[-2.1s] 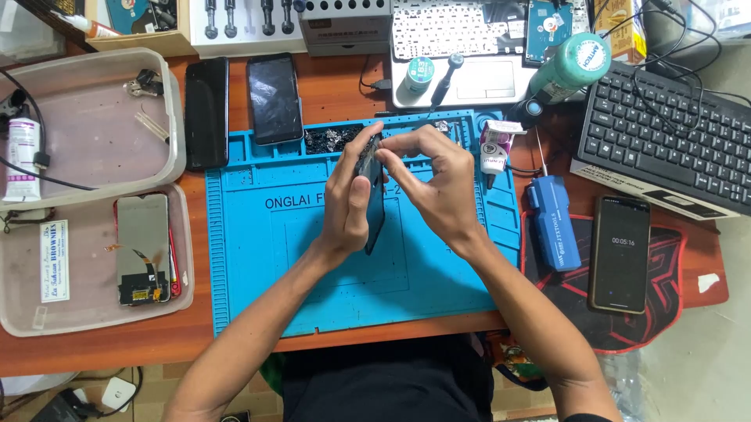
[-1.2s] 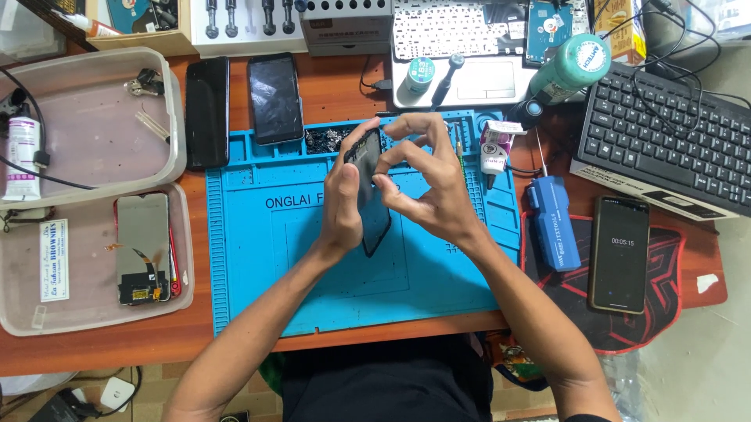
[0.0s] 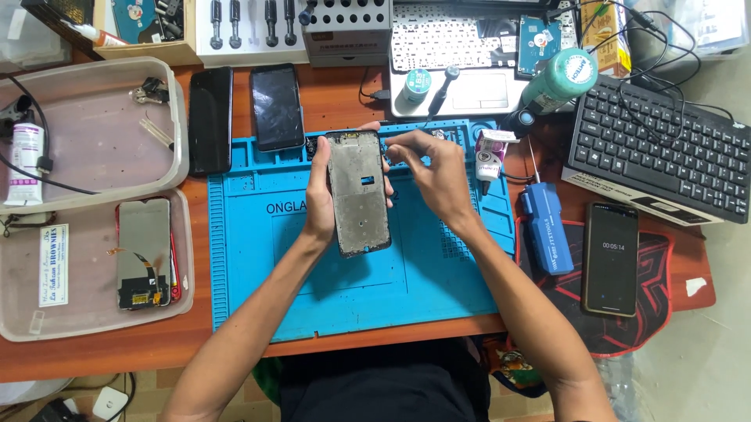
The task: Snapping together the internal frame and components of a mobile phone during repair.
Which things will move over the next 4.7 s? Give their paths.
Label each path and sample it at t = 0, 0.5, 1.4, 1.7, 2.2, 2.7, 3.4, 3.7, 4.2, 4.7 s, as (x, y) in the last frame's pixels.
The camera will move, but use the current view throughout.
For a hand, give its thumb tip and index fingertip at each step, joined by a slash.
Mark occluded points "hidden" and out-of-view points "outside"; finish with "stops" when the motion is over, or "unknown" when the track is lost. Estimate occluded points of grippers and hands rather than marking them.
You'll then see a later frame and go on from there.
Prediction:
left hand: (319, 140)/(378, 124) (318, 140)/(374, 123) (309, 136)/(365, 117) (307, 134)/(363, 116) (310, 134)/(366, 118) stops
right hand: (389, 148)/(381, 144) (387, 155)/(395, 157) (388, 148)/(390, 146) (394, 149)/(393, 140) (404, 142)/(392, 132) (416, 132)/(405, 149) (394, 147)/(389, 144) (399, 142)/(390, 132) stops

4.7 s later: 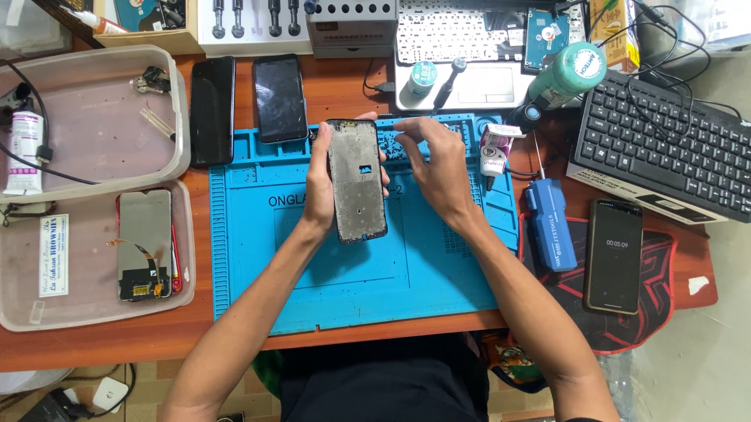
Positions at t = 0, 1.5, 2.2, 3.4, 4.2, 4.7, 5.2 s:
phone chassis with exposed gray metal frame: (357, 181) (359, 181) (359, 181) (363, 186) (369, 194) stops
left hand: (321, 126)/(374, 111) (322, 125)/(377, 113) (319, 125)/(378, 115) (337, 132)/(393, 127) (361, 138)/(401, 174) (367, 139)/(400, 178) (378, 149)/(407, 165)
right hand: (399, 136)/(393, 126) (398, 134)/(400, 140) (397, 134)/(399, 139) (400, 134)/(396, 128) (392, 142)/(385, 135) (395, 145)/(393, 141) (398, 145)/(394, 143)

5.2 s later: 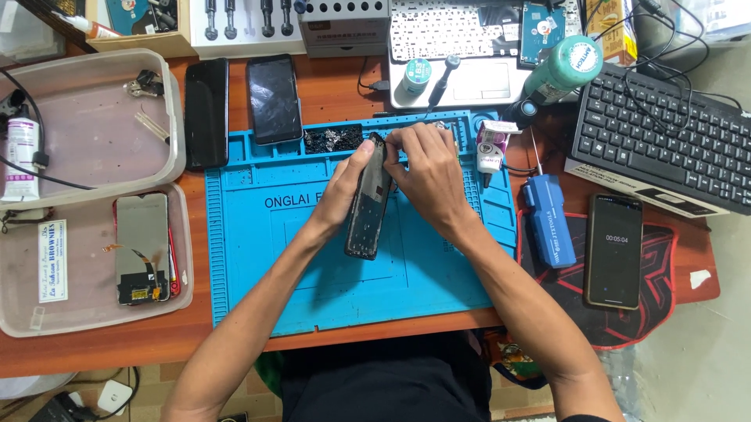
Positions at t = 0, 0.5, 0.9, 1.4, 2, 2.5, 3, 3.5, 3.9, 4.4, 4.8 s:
left hand: (372, 148)/(402, 164) (376, 152)/(399, 148) (379, 154)/(401, 162) (370, 147)/(398, 160) (368, 147)/(400, 164) (380, 154)/(403, 159) stops
right hand: (393, 144)/(389, 142) (394, 145)/(389, 142) (395, 149)/(392, 147) (400, 141)/(395, 141) (391, 143)/(387, 138) (395, 146)/(390, 143) (397, 149)/(393, 149) stops

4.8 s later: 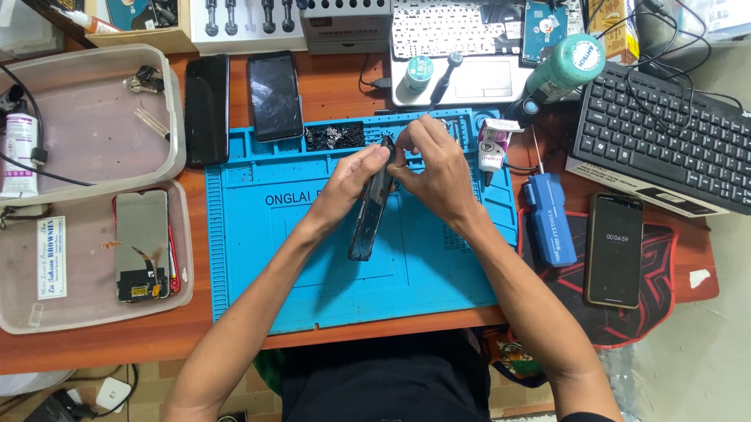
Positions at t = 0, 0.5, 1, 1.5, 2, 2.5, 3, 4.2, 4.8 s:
left hand: (384, 153)/(403, 159) (369, 141)/(392, 141) (360, 137)/(403, 152) (367, 144)/(411, 146) (374, 145)/(420, 169) (362, 139)/(408, 141) (364, 140)/(409, 138) (379, 144)/(418, 152) (378, 141)/(420, 152)
right hand: (398, 149)/(395, 152) (392, 132)/(392, 129) (395, 134)/(383, 128) (393, 139)/(384, 145) (390, 142)/(395, 157) (392, 141)/(383, 145) (393, 142)/(386, 150) stops

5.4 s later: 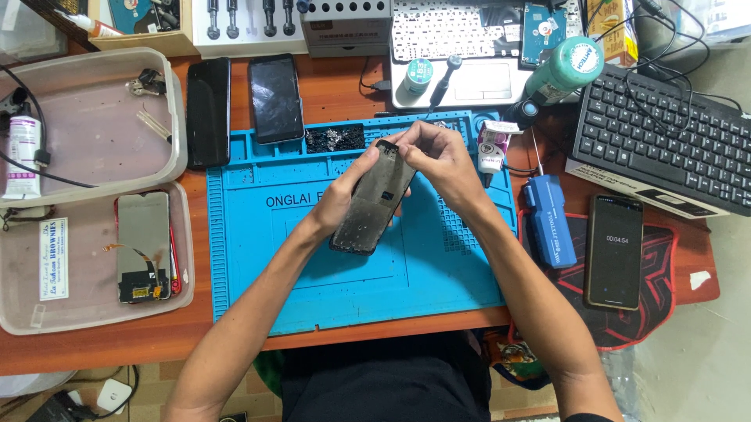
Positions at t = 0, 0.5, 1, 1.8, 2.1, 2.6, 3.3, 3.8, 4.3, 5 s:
left hand: (375, 145)/(416, 146) (371, 141)/(416, 147) (370, 145)/(411, 138) (377, 143)/(420, 154) (380, 144)/(420, 156) (371, 146)/(410, 137) (380, 142)/(422, 158) (379, 141)/(422, 164) (380, 146)/(419, 149) (363, 142)/(408, 135)

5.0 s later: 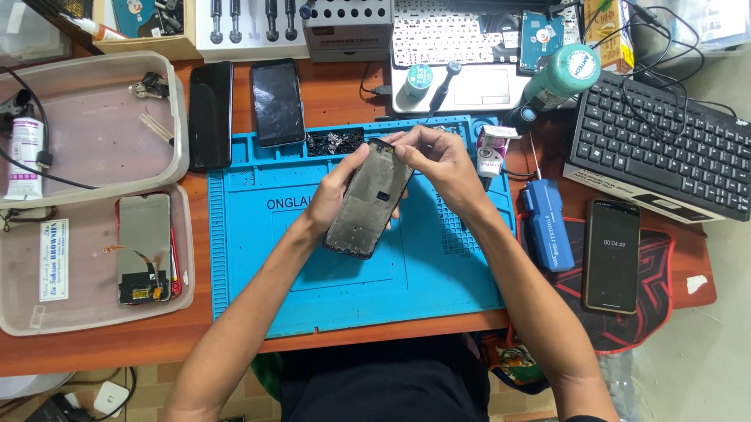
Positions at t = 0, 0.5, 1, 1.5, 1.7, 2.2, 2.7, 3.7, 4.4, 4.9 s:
phone chassis with exposed gray metal frame: (368, 198) (371, 201) (372, 201) (369, 202) (374, 203) (373, 202) (367, 197) (376, 204) (371, 201) (379, 209)
left hand: (364, 145)/(408, 139) (370, 153)/(410, 151) (373, 149)/(414, 146) (365, 148)/(407, 143) (373, 156)/(412, 156) (372, 154)/(407, 136) (362, 149)/(401, 133) (375, 158)/(407, 132) (364, 152)/(399, 127) (376, 162)/(408, 133)
right hand: (390, 150)/(383, 156) (387, 146)/(388, 161) (386, 147)/(388, 162) (393, 150)/(387, 159) (390, 149)/(393, 164) (389, 151)/(396, 166) (393, 148)/(381, 147) (385, 152)/(394, 154) (393, 151)/(393, 145) (388, 153)/(402, 153)

